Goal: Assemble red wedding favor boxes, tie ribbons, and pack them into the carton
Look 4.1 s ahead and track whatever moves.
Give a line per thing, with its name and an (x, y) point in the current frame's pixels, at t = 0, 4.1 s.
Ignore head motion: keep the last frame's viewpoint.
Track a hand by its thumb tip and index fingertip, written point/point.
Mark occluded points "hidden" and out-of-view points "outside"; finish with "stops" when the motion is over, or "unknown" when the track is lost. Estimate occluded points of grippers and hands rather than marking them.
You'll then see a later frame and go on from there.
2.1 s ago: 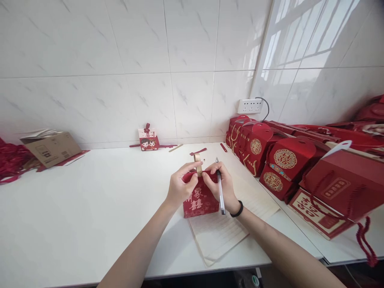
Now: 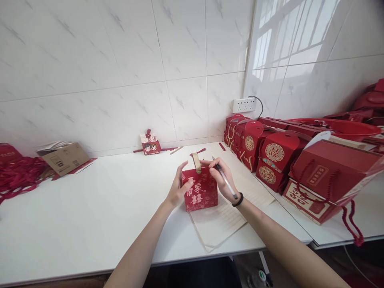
left hand: (193, 179)/(188, 163) (91, 267)/(90, 248)
right hand: (209, 168)/(211, 170) (217, 176)/(216, 175)

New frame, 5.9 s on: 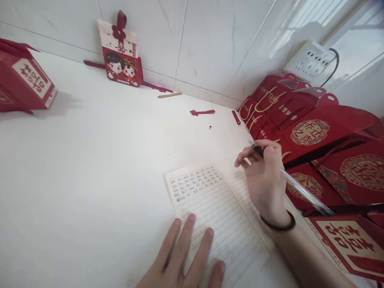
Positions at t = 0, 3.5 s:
clear pen with black grip: (291, 180) (242, 163)
red favor box with cord handles and cream label: (24, 78) (44, 100)
left hand: (200, 278)/(220, 260) (41, 105)/outside
right hand: (264, 146)/(255, 146) (223, 146)/(218, 160)

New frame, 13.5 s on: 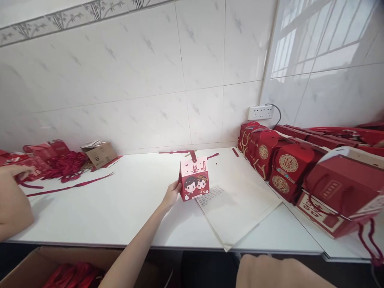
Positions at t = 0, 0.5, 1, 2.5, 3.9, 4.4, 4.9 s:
clear pen with black grip: hidden hidden (271, 216) (219, 192) (222, 192) stops
red and white favor box with cartoon couple: (194, 180) (205, 197) (207, 194) (210, 194) stops
left hand: (185, 181)/(188, 181) (186, 193)/(190, 180) (203, 171)/(197, 168) (206, 178)/(212, 165) (207, 178)/(212, 167) (207, 178)/(213, 174) (207, 178)/(214, 174)

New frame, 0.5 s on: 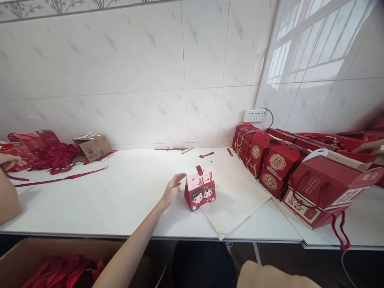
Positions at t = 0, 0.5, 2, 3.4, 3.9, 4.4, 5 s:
clear pen with black grip: hidden (260, 202) (214, 186) stops
left hand: (183, 187)/(186, 175) (199, 166)/(194, 163) (202, 172)/(209, 160) (203, 172)/(209, 162) (203, 173)/(209, 169) stops

